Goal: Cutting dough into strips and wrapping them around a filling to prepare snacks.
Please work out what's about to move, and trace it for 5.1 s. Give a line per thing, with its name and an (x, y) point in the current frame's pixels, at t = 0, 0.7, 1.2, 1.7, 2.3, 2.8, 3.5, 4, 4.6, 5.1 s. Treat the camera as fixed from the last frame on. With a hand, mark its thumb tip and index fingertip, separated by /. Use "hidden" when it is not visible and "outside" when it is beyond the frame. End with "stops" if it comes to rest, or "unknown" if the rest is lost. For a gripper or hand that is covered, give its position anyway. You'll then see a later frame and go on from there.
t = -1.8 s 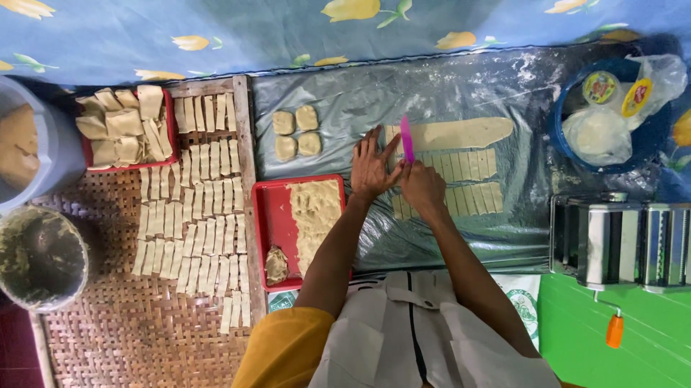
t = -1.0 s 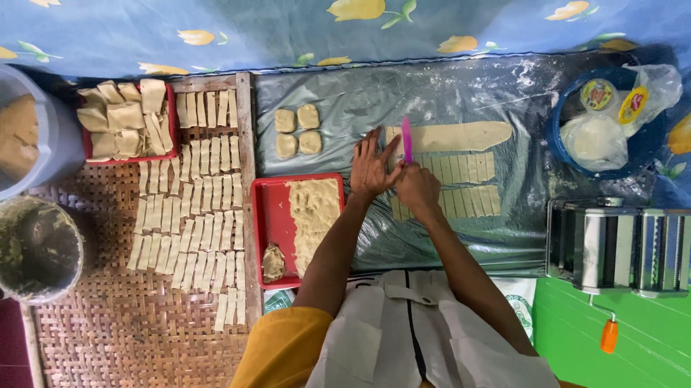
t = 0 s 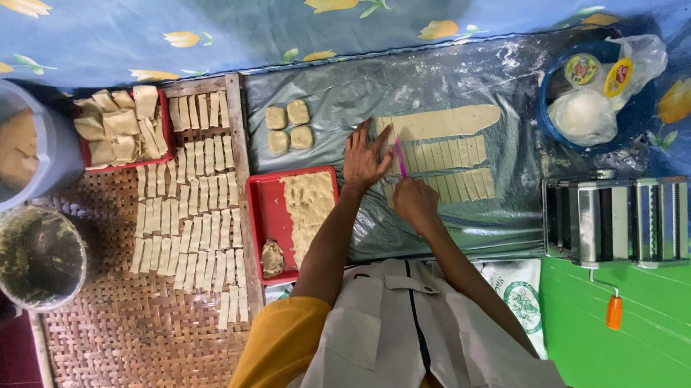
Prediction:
pink plastic knife: (402, 165) (409, 143) (407, 140) (406, 139) (406, 139) (409, 155) (407, 140) (420, 137) stops
right hand: (398, 185)/(404, 197) (409, 158)/(415, 171) (408, 155)/(414, 165) (405, 157)/(410, 167) (398, 159)/(406, 168) (406, 173)/(411, 186) (401, 154)/(407, 171) (421, 151)/(425, 163) stops

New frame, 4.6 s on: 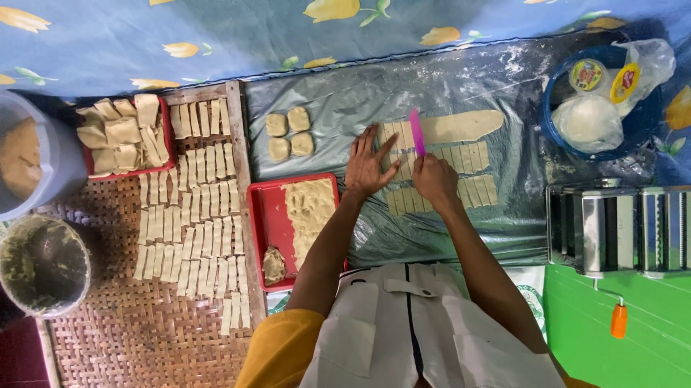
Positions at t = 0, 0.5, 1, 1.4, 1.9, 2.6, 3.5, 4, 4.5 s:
pink plastic knife: (418, 141) (418, 144) (417, 141) (419, 152) (423, 168) (426, 140) (426, 138) (425, 141) (427, 149)
left hand: (400, 162)/(397, 136) (400, 161)/(396, 136) (400, 162)/(397, 136) (400, 163)/(396, 137) (399, 162)/(395, 137) (398, 160)/(395, 135) (421, 152)/(416, 128) stops
right hand: (419, 157)/(424, 169) (420, 158)/(423, 171) (418, 155)/(421, 168) (422, 163)/(423, 180) (423, 185)/(426, 194) (427, 155)/(429, 171) (427, 155)/(432, 165) (426, 157)/(427, 172) (425, 167)/(428, 180)

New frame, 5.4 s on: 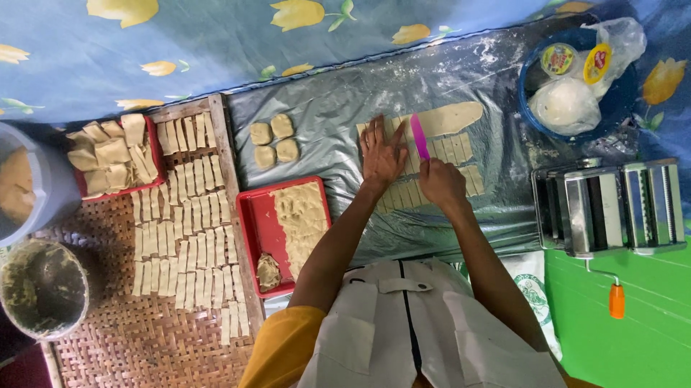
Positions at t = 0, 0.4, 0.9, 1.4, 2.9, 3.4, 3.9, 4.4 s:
pink plastic knife: (421, 145) (420, 136) (419, 135) (417, 135) (415, 124) (418, 132) stops
right hand: (421, 161)/(428, 174) (422, 152)/(427, 165) (421, 149)/(426, 164) (419, 147)/(423, 162) (418, 136)/(416, 156) (421, 147)/(425, 159) (419, 150)/(422, 164) (420, 148)/(421, 163)

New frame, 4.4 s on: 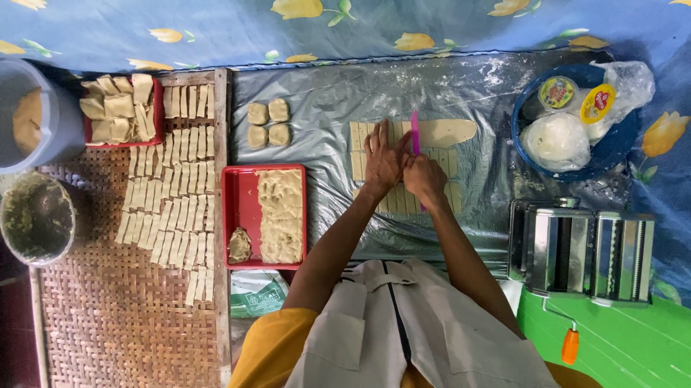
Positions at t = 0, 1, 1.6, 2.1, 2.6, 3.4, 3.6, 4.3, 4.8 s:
pink plastic knife: (416, 141) (419, 164) (425, 136) (425, 143) (422, 144) (420, 146) (420, 154) (424, 159) (430, 145)
right hand: (412, 157)/(414, 171) (414, 180)/(414, 192) (423, 149)/(428, 166) (422, 158)/(425, 173) (420, 159)/(423, 174) (413, 169)/(415, 182) (412, 179)/(417, 186) (416, 180)/(420, 190) (427, 159)/(431, 175)

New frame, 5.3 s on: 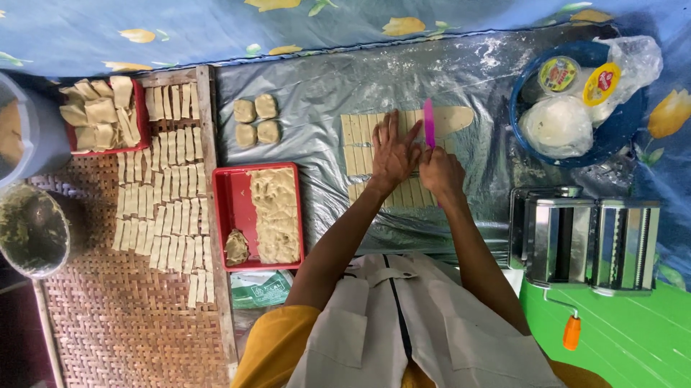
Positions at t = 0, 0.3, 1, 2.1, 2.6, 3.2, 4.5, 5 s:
pink plastic knife: (430, 133) (431, 134) (432, 148) (440, 132) (439, 131) (443, 149) (455, 129) (452, 130)
left hand: (418, 149)/(420, 123) (418, 150)/(419, 124) (416, 148)/(413, 122) (427, 149)/(432, 123) (431, 149)/(432, 125) (425, 147)/(429, 125) (436, 150)/(444, 127) (437, 152)/(443, 129)
right hand: (427, 148)/(430, 163) (427, 150)/(431, 165) (426, 165)/(428, 179) (438, 148)/(441, 163) (435, 151)/(436, 164) (436, 166)/(437, 180) (451, 145)/(455, 161) (448, 148)/(451, 160)

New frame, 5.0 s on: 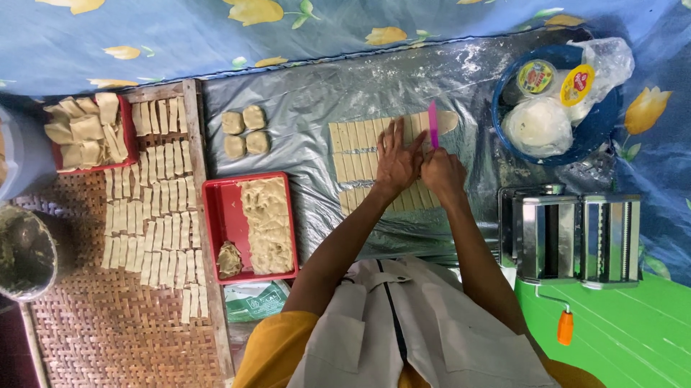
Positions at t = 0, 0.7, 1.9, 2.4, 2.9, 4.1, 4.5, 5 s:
pink plastic knife: (434, 134) (439, 157) (447, 135) (444, 137) (441, 162) (371, 228) stops
rounded dough end piece: hidden hidden hidden (449, 119) (449, 119) (439, 109) (444, 108) (448, 96)
left hand: (421, 156)/(425, 133) (414, 152)/(417, 129) (415, 159)/(418, 138) (416, 159)/(418, 137) (381, 192)/(380, 171) (326, 216)/(316, 201) (329, 217)/(317, 202) (301, 236)/(302, 221)
right hand: (431, 151)/(435, 163) (433, 172)/(434, 184) (440, 150)/(444, 164) (440, 150)/(443, 165) (441, 179)/(447, 188) (450, 116)/(447, 102) (458, 105)/(456, 101) (470, 77)/(471, 74)

